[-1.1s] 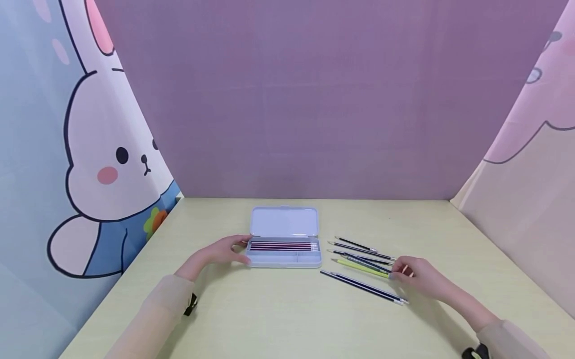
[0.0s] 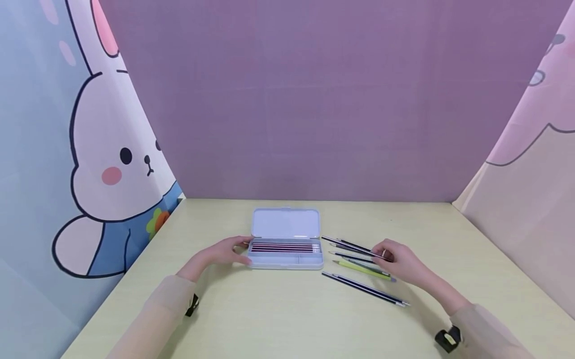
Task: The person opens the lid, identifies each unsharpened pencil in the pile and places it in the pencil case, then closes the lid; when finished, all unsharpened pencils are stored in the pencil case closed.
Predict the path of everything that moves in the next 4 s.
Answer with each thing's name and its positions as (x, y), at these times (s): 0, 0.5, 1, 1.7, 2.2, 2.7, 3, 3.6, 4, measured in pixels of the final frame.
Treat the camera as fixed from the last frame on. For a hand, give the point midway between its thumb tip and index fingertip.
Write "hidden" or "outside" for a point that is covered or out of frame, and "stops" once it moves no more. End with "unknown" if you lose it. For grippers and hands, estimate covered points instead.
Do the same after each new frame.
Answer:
dark blue unsharpened pencil: (355, 248) (340, 243) (328, 234) (311, 231) (298, 234) (292, 237) (288, 239) (285, 241) (285, 244)
right hand: (371, 258) (359, 249) (348, 242) (331, 236) (317, 236) (309, 237) (304, 238) (301, 242) (300, 244)

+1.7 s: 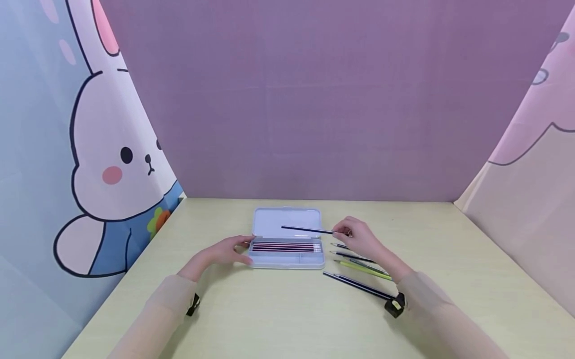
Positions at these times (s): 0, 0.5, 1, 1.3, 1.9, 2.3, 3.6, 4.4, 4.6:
dark blue unsharpened pencil: (313, 230) (299, 234) (293, 236) (289, 238) (286, 241) (286, 243) stops
right hand: (332, 235) (318, 235) (310, 237) (305, 238) (302, 241) (301, 243) (313, 236) (329, 252) (334, 256)

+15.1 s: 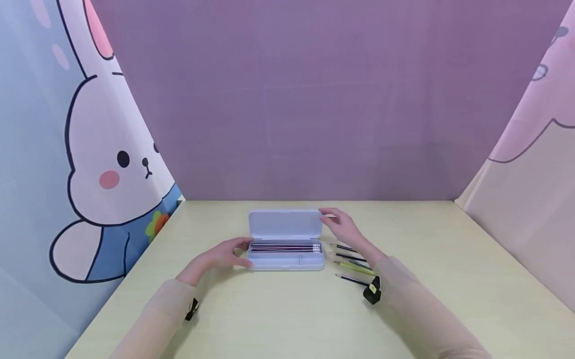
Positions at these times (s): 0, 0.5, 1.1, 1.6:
right hand: (318, 214) (316, 227) (310, 243) unknown

